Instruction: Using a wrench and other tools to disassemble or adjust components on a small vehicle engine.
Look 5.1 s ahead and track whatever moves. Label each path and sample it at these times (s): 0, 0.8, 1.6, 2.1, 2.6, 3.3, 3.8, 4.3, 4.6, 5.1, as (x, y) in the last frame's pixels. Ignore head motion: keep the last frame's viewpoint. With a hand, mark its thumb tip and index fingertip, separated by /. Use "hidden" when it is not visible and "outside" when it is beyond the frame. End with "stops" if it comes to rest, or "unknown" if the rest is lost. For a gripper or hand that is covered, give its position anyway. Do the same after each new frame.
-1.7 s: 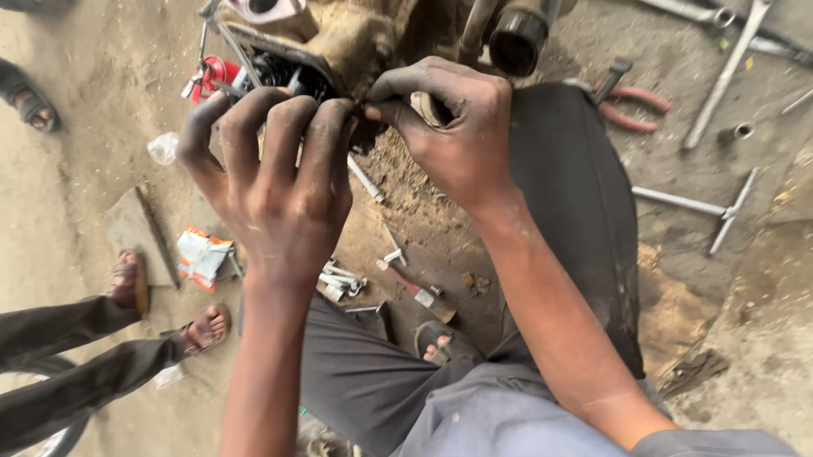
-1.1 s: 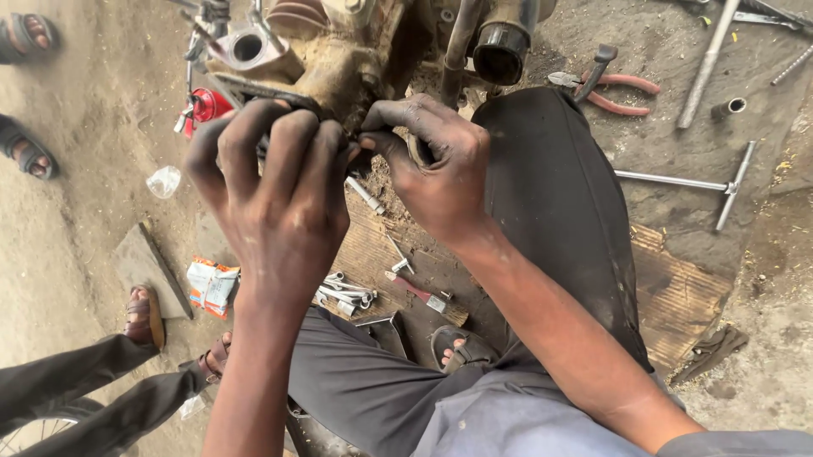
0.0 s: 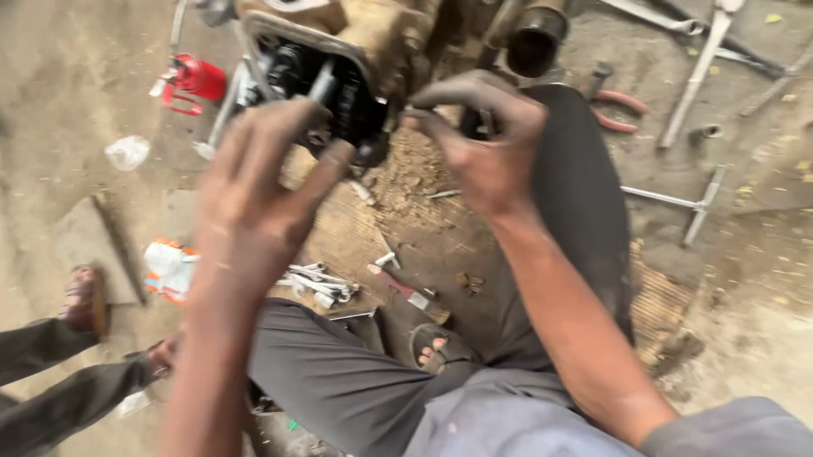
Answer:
black rubber gasket: (311, 95) (315, 152) (347, 225) (379, 213) (148, 436) outside outside outside outside outside
small dark metal hand tool: (473, 121) (533, 97) (450, 115) (427, 150) (395, 176) (371, 323) (403, 287) (417, 271) (415, 264) (420, 274)
left hand: (329, 160)/(347, 145) (254, 138)/(254, 146) (344, 276)/(338, 261) (381, 275)/(380, 252) (165, 456)/outside outside outside outside outside outside
right hand: (413, 107)/(418, 99) (510, 64)/(499, 117) (417, 113)/(430, 131) (401, 163)/(411, 153) (383, 198)/(399, 197) (328, 315)/(351, 325) (352, 283)/(353, 262) (373, 284)/(366, 265) (374, 280)/(365, 264) (380, 284)/(370, 266)

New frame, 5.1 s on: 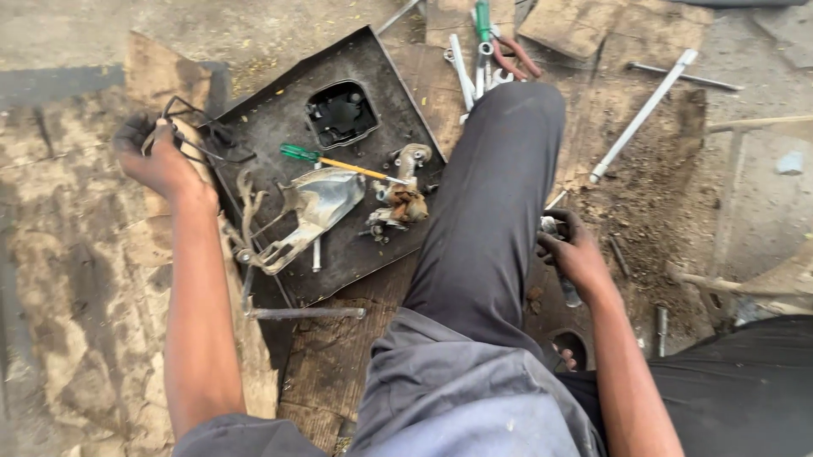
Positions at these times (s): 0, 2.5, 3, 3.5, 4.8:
black rubber gasket: (203, 133) hidden hidden hidden (424, 149)
right hand: (540, 235)/(544, 216) outside outside outside (609, 185)/(633, 149)

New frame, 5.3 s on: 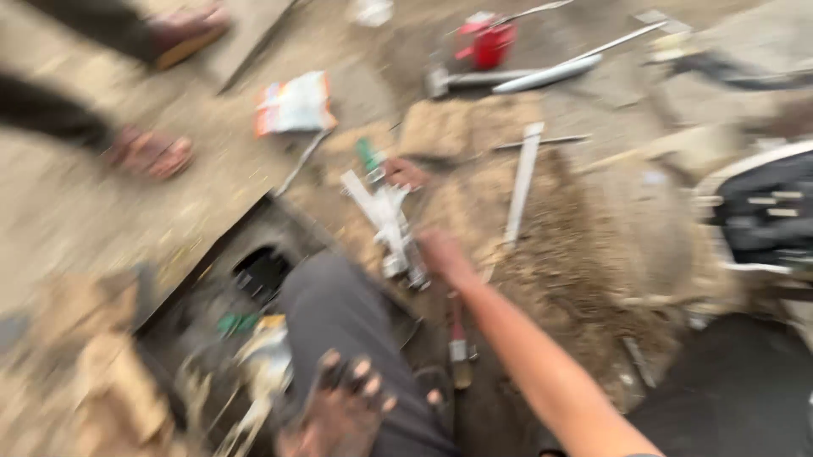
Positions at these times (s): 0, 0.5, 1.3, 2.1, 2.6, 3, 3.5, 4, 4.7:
long silver ring wrench: (401, 235) (377, 238) (547, 292) (554, 266) (563, 281) (534, 292) (541, 240) (551, 230) (547, 215)
left hand: (285, 425)/(328, 364) (295, 331)/(310, 310) (658, 302)/(662, 263) (693, 277)/(708, 268) (674, 299)/(695, 302) (632, 328)/(616, 285) (668, 273)/(657, 279) (688, 245)/(679, 245) (673, 236)/(666, 232)
right hand: (420, 248)/(413, 238) (409, 286)/(405, 257) (614, 414)/(590, 356) (589, 379)/(561, 358) (640, 379)/(607, 354) (694, 355)/(680, 344) (726, 299)/(748, 267) (711, 287)/(712, 266) (707, 288)/(702, 267)

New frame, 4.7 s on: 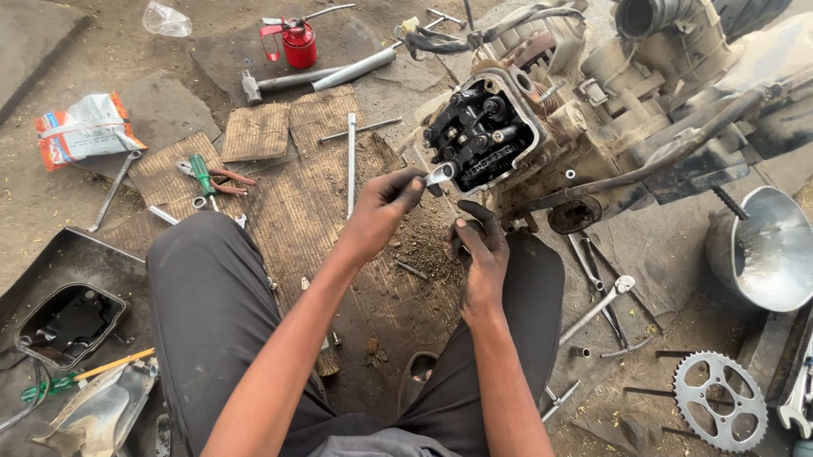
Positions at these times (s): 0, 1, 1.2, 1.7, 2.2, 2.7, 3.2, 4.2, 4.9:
long silver ring wrench: (400, 201) (395, 202) (389, 203) (385, 199) (383, 202) (383, 202) (378, 208) (386, 212) (379, 246)
left hand: (423, 186)/(431, 186) (418, 175)/(424, 192) (415, 174)/(419, 200) (410, 173)/(408, 203) (407, 177)/(402, 202) (403, 174)/(399, 200) (397, 175)/(397, 203) (390, 176)/(404, 207) (390, 187)/(402, 217)
right hand: (461, 223)/(461, 207) (391, 213)/(362, 199) (379, 216)/(361, 201) (380, 212)/(362, 198) (380, 210)/(364, 202) (381, 213)/(363, 204) (379, 215)/(362, 206) (411, 277)/(416, 252) (474, 111)/(482, 76)

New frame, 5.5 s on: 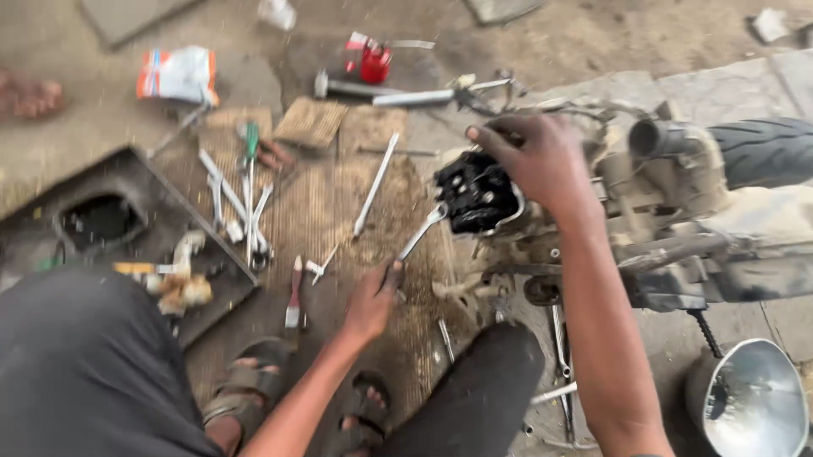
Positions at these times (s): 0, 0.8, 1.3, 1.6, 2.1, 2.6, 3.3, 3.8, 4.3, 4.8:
long silver ring wrench: (406, 251) (419, 276) (402, 264) (398, 266) (387, 282) (413, 257) (405, 267) (401, 267) (408, 281) (408, 272)
left hand: (399, 262)/(396, 277) (400, 287)/(387, 312) (390, 267)/(375, 292) (389, 271)/(373, 296) (383, 292)/(381, 299) (407, 294)/(400, 313) (403, 285)/(395, 297) (397, 288)/(389, 291) (402, 300)/(406, 328) (403, 294)/(403, 325)
right hand: (473, 137)/(489, 135) (486, 149)/(495, 141) unknown

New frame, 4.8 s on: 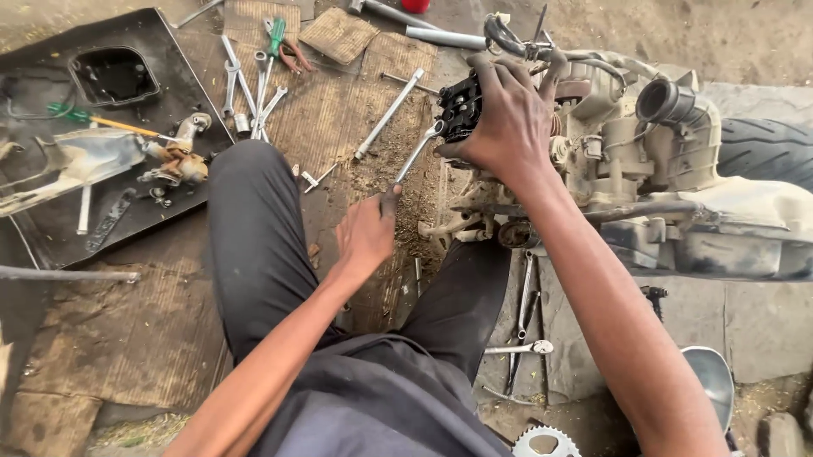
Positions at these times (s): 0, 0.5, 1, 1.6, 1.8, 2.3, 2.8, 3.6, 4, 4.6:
long silver ring wrench: (404, 171) (408, 191) (414, 175) (398, 152) (399, 144) (401, 150) (400, 156) (401, 168) (410, 181) (400, 191)
left hand: (393, 189)/(385, 224) (404, 208)/(392, 232) (410, 183)/(425, 204) (393, 139)/(391, 163) (398, 133)/(395, 154) (392, 155)/(382, 174) (393, 162)/(379, 180) (392, 175)/(383, 199) (395, 200)/(391, 222) (396, 201)/(386, 230)

